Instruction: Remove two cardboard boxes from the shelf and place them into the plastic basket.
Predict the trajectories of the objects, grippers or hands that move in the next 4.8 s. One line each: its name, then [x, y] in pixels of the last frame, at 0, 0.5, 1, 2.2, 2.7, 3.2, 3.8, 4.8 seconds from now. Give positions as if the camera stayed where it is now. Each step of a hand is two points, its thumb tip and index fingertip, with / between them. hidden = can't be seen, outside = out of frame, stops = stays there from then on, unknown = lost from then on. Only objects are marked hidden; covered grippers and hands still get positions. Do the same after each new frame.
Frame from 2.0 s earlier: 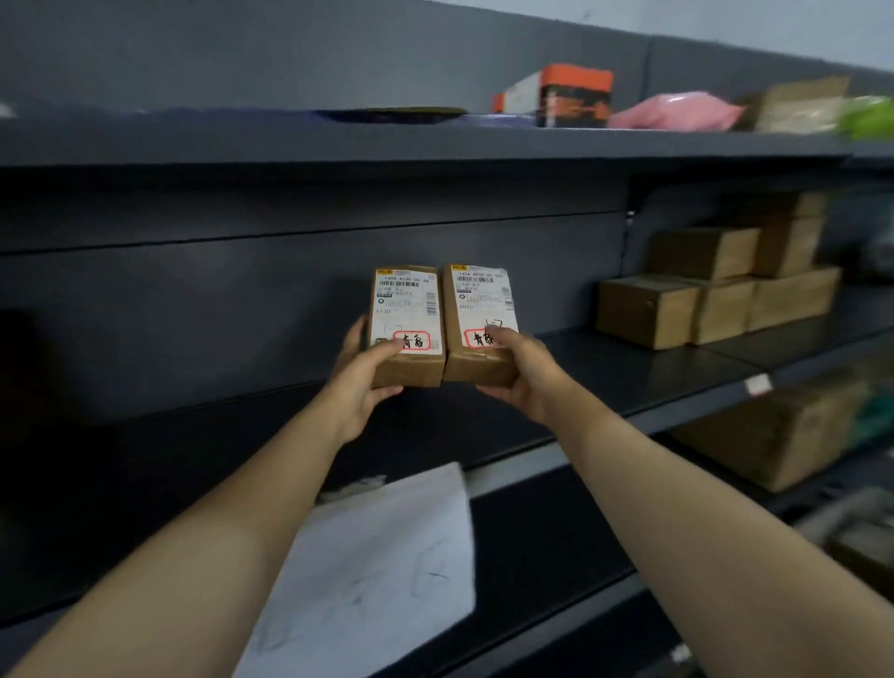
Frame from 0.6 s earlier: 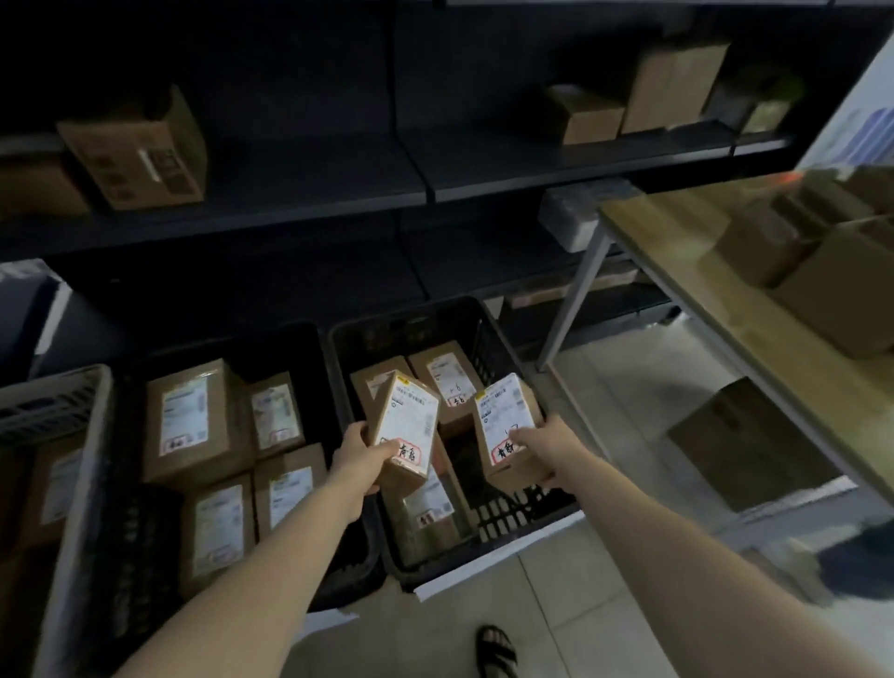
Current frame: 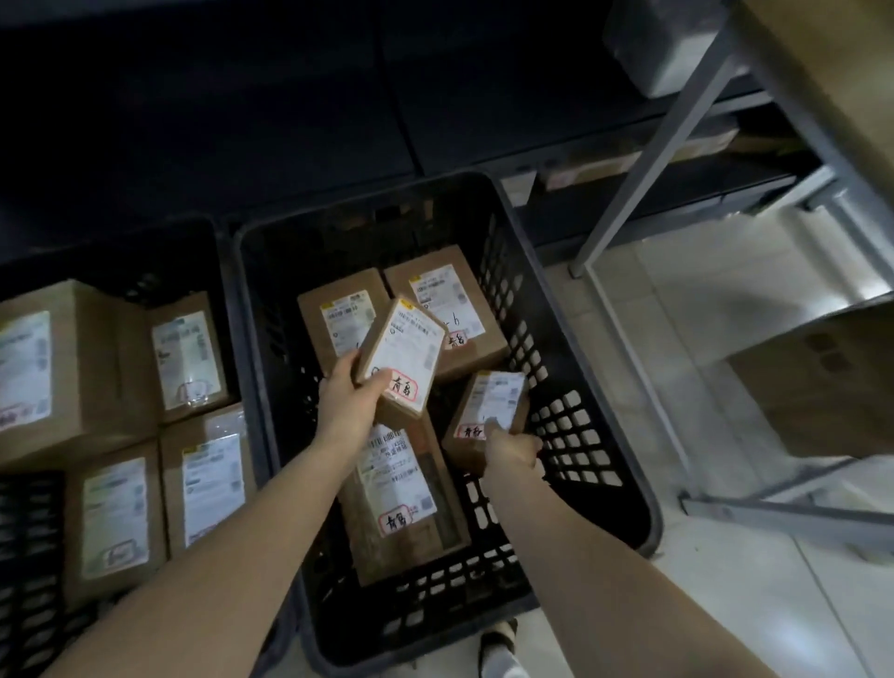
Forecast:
small cardboard box with white label: [401, 358] [419, 345] [448, 381] [509, 457] [496, 457] [483, 456] hidden hidden
small cardboard box with white label: [487, 417] [482, 397] hidden [481, 400] [481, 400] [481, 400] [481, 400] hidden
left hand: [385, 368]/[358, 344] [398, 360]/[387, 339] [422, 394]/[415, 364] [439, 445]/[453, 446] [423, 451]/[456, 434] [419, 448]/[437, 428] outside unknown
right hand: [490, 423]/[519, 443] [449, 411]/[453, 421] [483, 383]/[478, 390] [534, 453]/[556, 486] unknown

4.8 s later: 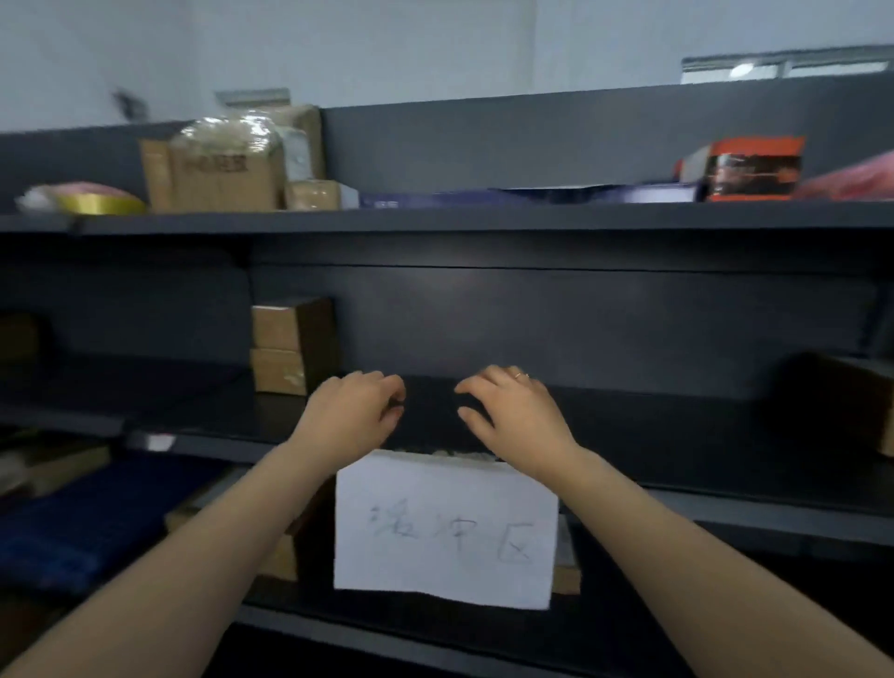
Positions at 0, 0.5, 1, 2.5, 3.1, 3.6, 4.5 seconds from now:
taped cardboard box with red-stamped label: [286, 369] [286, 369] [286, 369] [356, 334] outside hidden hidden
cardboard box with scribbled label: [291, 323] [291, 323] [280, 322] [414, 331] outside hidden hidden
left hand: [405, 397]/[407, 388] [256, 351]/[258, 335] [264, 304]/[258, 289] [330, 329]/[341, 332] outside unknown
right hand: [459, 400]/[453, 376] [303, 341]/[302, 321] [289, 297]/[309, 305] [417, 334]/[434, 336] outside unknown

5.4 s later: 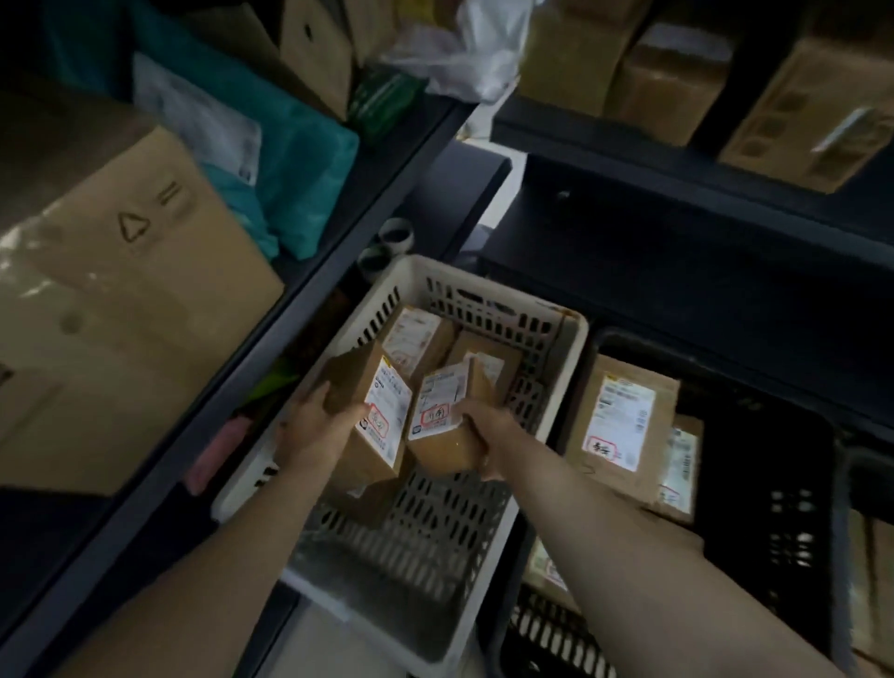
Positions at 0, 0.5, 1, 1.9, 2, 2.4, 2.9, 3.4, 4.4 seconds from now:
taped cardboard box with red-stamped label: [366, 415] [362, 441] [363, 446] [366, 446] [365, 446] [374, 448] [521, 421] [752, 526] [700, 441]
cardboard box with scribbled label: [450, 415] [434, 475] [445, 468] [453, 469] stops
left hand: [371, 399]/[336, 384] [358, 436]/[331, 414] [358, 446]/[340, 418] [359, 454]/[350, 426] [354, 455]/[346, 428] [355, 448]/[346, 424] [493, 426]/[489, 400] [684, 529]/[682, 496] [662, 483]/[676, 435]
right hand: [437, 408]/[467, 411] [423, 468]/[451, 471] [461, 462]/[479, 449] [427, 492]/[424, 433] [437, 484]/[432, 428] [425, 438]/[424, 439] [536, 424]/[547, 404] [779, 550]/[795, 523] [712, 460]/[750, 444]

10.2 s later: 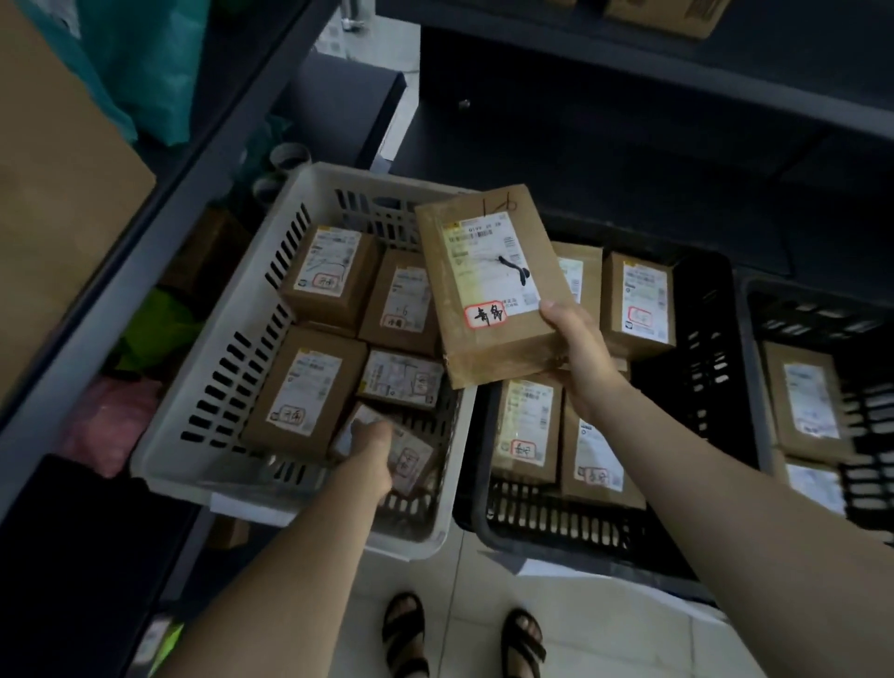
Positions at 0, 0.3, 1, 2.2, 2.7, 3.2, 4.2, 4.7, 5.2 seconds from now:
large cardboard box with black mark on label: [494, 284] [534, 312] [700, 390] [853, 518] outside hidden hidden hidden hidden
left hand: [387, 421]/[378, 422] [464, 321]/[469, 314] [665, 391]/[644, 377] [843, 511]/[835, 477] [858, 512]/[845, 485] [852, 429]/[791, 381] unknown
right hand: [540, 304]/[544, 298] [588, 340]/[586, 327] [751, 422]/[724, 402] outside outside [888, 393]/[866, 333] unknown

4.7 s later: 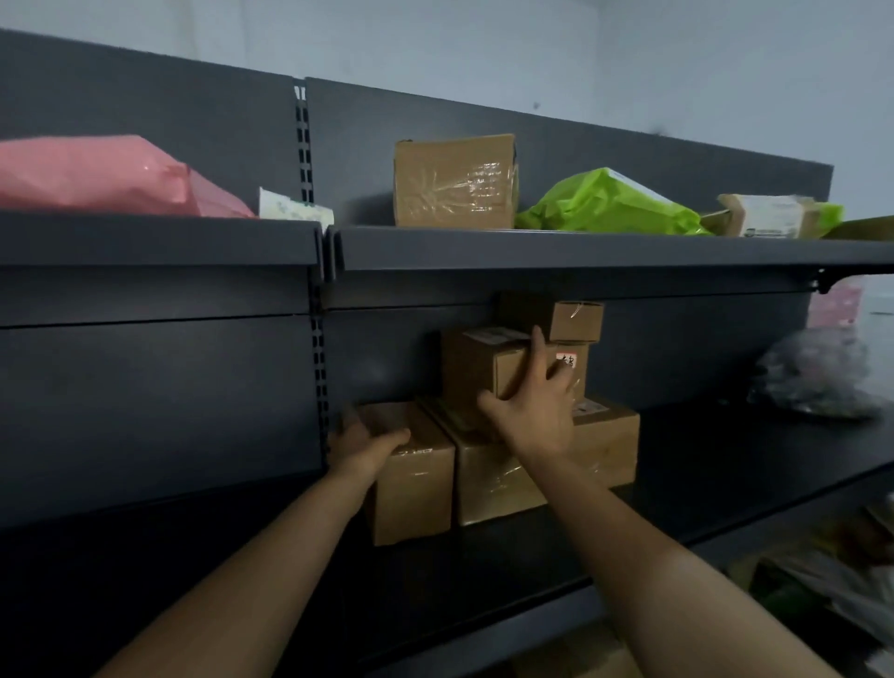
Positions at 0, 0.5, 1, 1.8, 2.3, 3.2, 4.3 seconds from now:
cardboard box with yellow-cornered label: [405, 468] [354, 492] [341, 485] [270, 456] outside outside outside
cardboard box with small red-stamped label: [492, 375] [381, 407] [399, 393] [394, 410] outside outside hidden
left hand: [416, 429]/[363, 413] [298, 453]/[290, 456] [327, 466]/[309, 482] [264, 480]/[242, 443] outside/[604, 608] outside outside
right hand: [480, 390]/[540, 323] [378, 414]/[432, 334] [385, 408]/[431, 330] [371, 487]/[446, 407] outside unknown

